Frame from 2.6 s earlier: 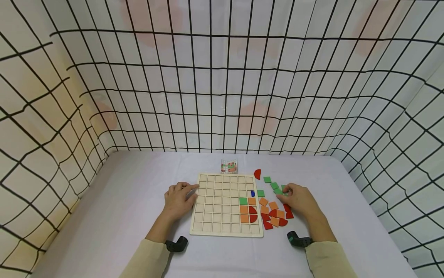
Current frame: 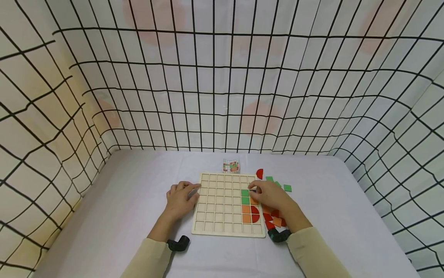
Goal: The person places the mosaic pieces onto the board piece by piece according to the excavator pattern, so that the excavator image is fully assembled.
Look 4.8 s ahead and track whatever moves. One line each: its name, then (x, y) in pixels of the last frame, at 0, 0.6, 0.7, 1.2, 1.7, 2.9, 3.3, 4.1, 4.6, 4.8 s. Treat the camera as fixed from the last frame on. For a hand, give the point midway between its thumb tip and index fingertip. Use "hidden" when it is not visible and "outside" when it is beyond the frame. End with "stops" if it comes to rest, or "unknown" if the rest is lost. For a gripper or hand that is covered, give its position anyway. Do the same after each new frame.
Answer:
red quarter-circle tile: (260, 171) (260, 172) (260, 172) (261, 172) (264, 172) (248, 183) (245, 185) stops
right hand: (252, 192) (265, 176) (264, 175) (263, 172) (267, 174) (250, 185) (249, 186) (250, 187) (262, 194) (267, 200)

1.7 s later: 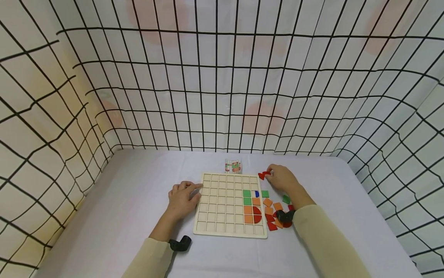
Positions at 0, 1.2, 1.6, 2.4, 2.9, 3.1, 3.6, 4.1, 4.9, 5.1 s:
red quarter-circle tile: (266, 173) (250, 183) (247, 185) stops
orange square tile: (268, 202) (268, 202) (268, 202) (268, 202) (268, 202) (268, 202) (270, 201) (270, 200) (255, 195) (251, 192)
right hand: (269, 174) (252, 185) (251, 187) (252, 187) (264, 195) (269, 200) (274, 203) (275, 203) (259, 197) (254, 194)

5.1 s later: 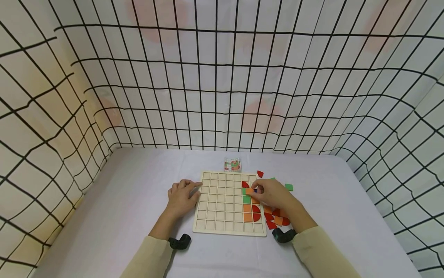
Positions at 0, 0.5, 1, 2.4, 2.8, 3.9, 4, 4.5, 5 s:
orange square tile: (250, 191) (242, 185) (238, 184) stops
red quarter-circle tile: (260, 174) (260, 174) (260, 174) (260, 174) (260, 174) (263, 175) (263, 176) (260, 177) (250, 183)
right hand: (253, 192) (246, 186) (242, 184) (262, 171) (265, 171) (265, 176) (266, 176) (263, 178) (254, 184)

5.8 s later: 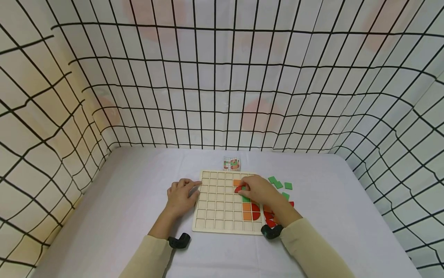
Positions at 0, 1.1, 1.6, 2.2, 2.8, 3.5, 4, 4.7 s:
green square tile: (278, 185) (278, 185) (278, 184) (278, 184) (277, 185) (264, 187) (248, 196) (239, 198)
right hand: (242, 190) (246, 186) (267, 182) (281, 185) (280, 186) (268, 190) (253, 197) (242, 198)

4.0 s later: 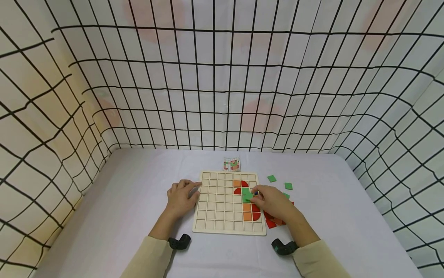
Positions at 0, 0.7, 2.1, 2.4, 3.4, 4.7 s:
green square tile: (248, 196) (239, 198) stops
orange square tile: (277, 204) (277, 204) (277, 204) (277, 203) (274, 203) (265, 201)
right hand: (253, 198) (243, 199) (273, 197) (280, 202) (281, 203) (269, 204)

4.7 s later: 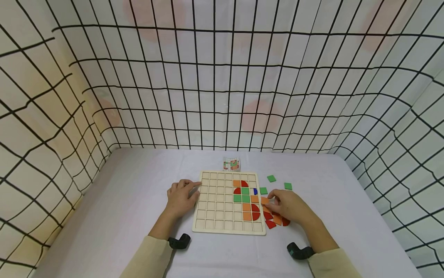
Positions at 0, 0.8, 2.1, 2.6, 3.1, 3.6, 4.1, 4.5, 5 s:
orange square tile: (265, 201) (240, 207) stops
orange square tile: (266, 209) hidden (267, 208) (268, 206) (268, 204) (259, 209) (242, 215) (239, 215) (238, 216)
right hand: (268, 203) (245, 208) (269, 204) (272, 208) (272, 207) (262, 210) (247, 217) (242, 216) (241, 216)

